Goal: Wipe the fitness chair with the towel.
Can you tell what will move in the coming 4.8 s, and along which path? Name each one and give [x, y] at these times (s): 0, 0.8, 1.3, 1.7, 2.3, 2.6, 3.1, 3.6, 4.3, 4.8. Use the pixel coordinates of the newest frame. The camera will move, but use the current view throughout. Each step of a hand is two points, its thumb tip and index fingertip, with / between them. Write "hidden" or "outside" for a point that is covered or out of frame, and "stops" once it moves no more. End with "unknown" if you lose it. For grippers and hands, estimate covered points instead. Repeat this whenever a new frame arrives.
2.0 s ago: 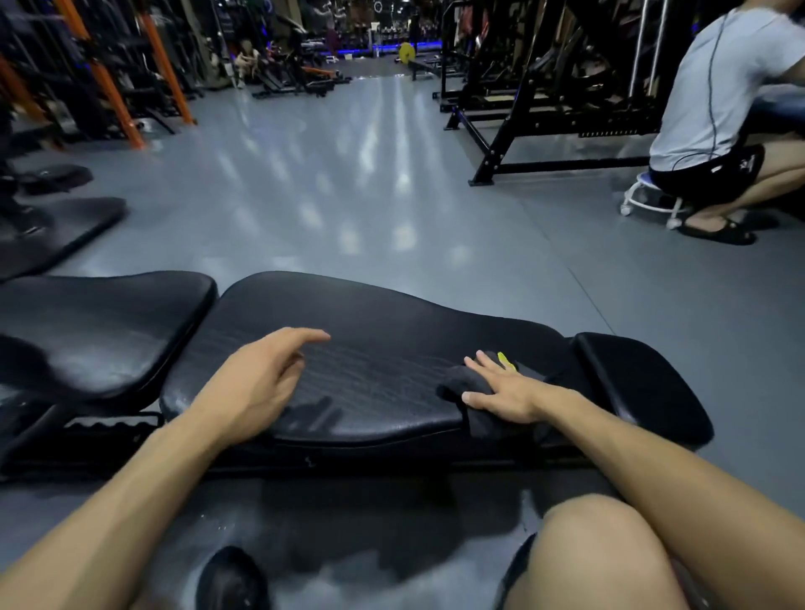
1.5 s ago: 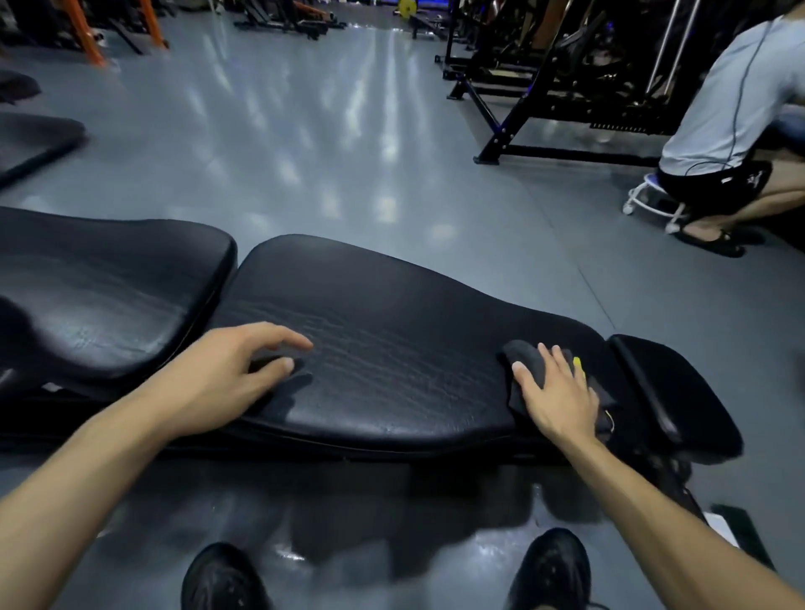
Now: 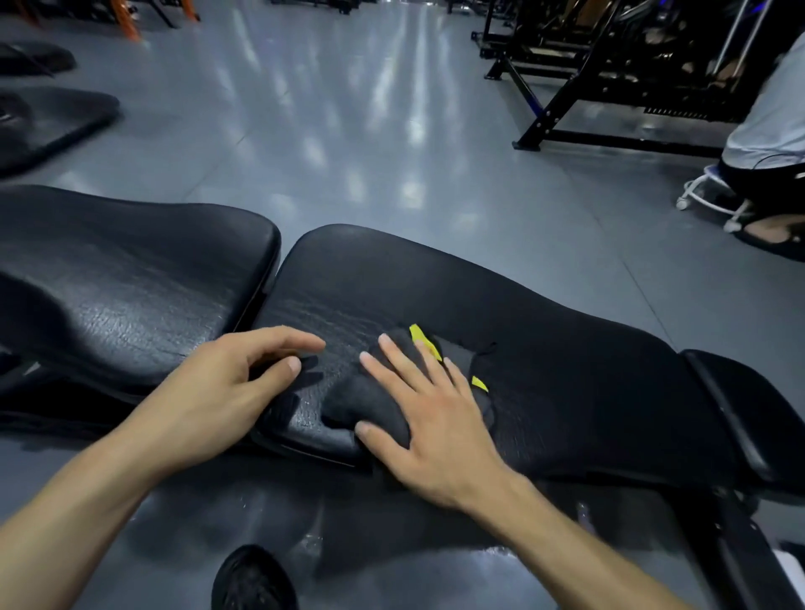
dark gray and yellow towel: [409, 390] [402, 367] [567, 346] [395, 294] [346, 262] [363, 321] [451, 432] [412, 454] [282, 329] [302, 354]
left hand: [300, 364]/[326, 349] [308, 356]/[319, 321] [311, 356]/[329, 317] [310, 358]/[327, 319] [298, 356]/[319, 323] [288, 359]/[308, 337] [295, 363]/[304, 340] [173, 401]/[216, 357] [107, 294]/[141, 280] [111, 316]/[146, 280]
right hand: [364, 423]/[366, 354] [355, 378]/[353, 319] [531, 313]/[547, 300] [347, 291]/[343, 257] [309, 240]/[314, 219] [328, 318]/[312, 285] [397, 448]/[403, 374] [340, 477]/[340, 382] [214, 351]/[223, 290] [232, 350]/[287, 296]

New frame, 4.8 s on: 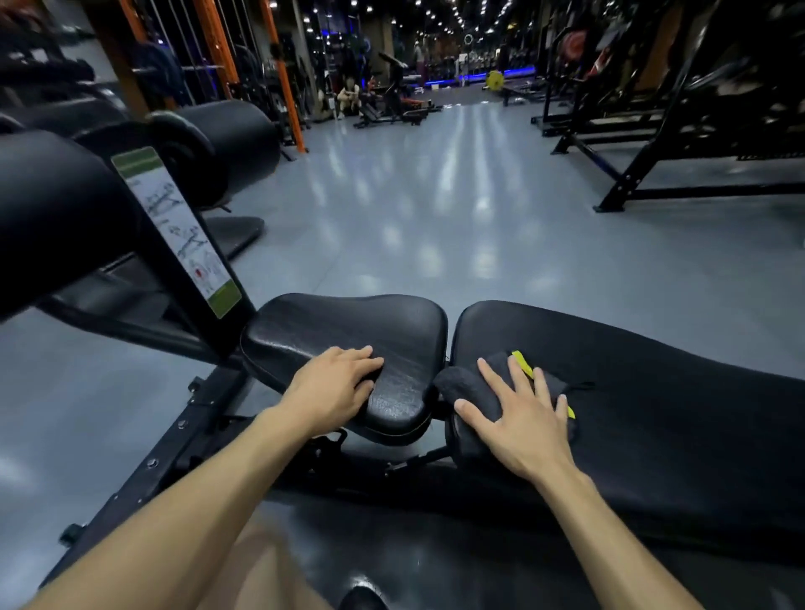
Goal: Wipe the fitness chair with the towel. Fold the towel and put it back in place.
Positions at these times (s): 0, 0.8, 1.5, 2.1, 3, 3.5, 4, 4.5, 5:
dark gray and yellow towel: [506, 402] [478, 372] [353, 376] [304, 360] [274, 348] [342, 388] [414, 368] [386, 356] [394, 365]
left hand: [372, 377]/[383, 352] [315, 366]/[341, 359] [261, 369]/[288, 349] [230, 359]/[259, 331] [172, 350]/[198, 329] [226, 348]/[256, 331] [400, 400]/[402, 358] [384, 337]/[388, 353] [350, 304]/[361, 319]
right hand: [459, 399]/[481, 359] [450, 348]/[468, 334] [320, 382]/[330, 336] [294, 394]/[283, 340] [259, 408]/[233, 371] [339, 432]/[314, 375] [414, 319]/[406, 341] [385, 304]/[357, 334] [445, 304]/[469, 304]

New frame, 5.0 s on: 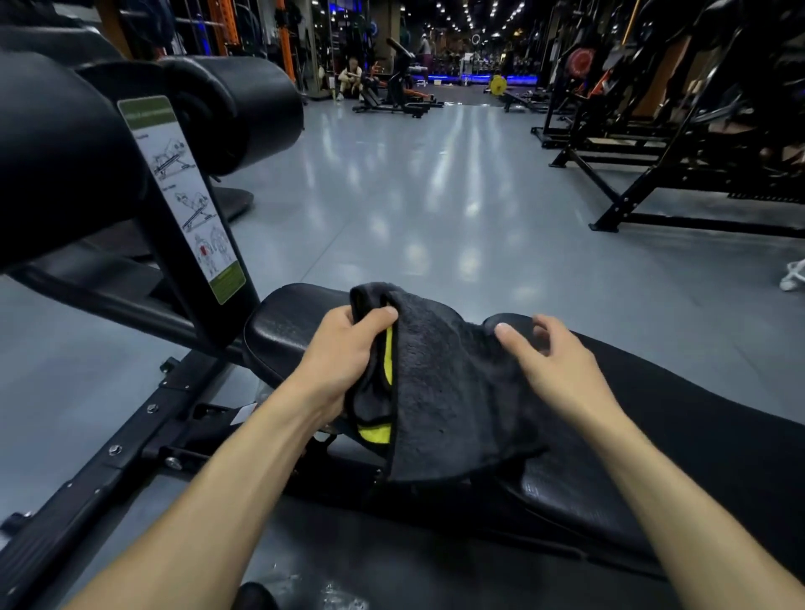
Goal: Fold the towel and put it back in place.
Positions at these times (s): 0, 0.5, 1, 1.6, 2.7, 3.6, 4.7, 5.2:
dark gray and yellow towel: [434, 384] [427, 393] [440, 393] [419, 396] [373, 427] outside [383, 436] [357, 224]
left hand: [391, 311]/[404, 329] [416, 349]/[427, 349] [433, 340]/[422, 344] [416, 327]/[408, 342] [325, 317]/[299, 303] [235, 334]/[268, 321] [379, 287]/[372, 253] [362, 191]/[348, 162]
right hand: [499, 322]/[515, 323] [439, 381]/[447, 357] [490, 324]/[479, 285] [413, 390]/[406, 363] [446, 300]/[450, 283] unknown

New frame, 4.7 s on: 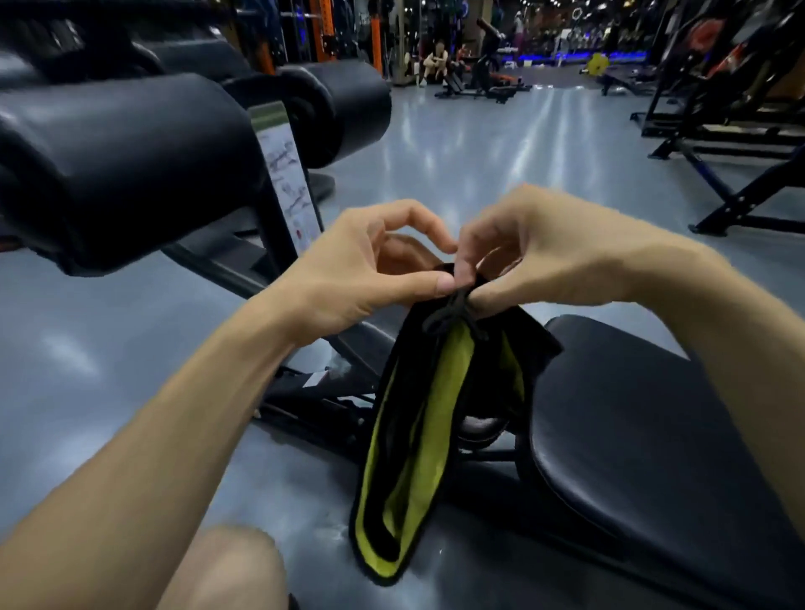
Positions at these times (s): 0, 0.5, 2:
dark gray and yellow towel: [440, 409] [433, 221] outside
left hand: [450, 281]/[446, 251] [441, 191]/[430, 162] outside
right hand: [469, 305]/[466, 294] [432, 189]/[447, 177] outside

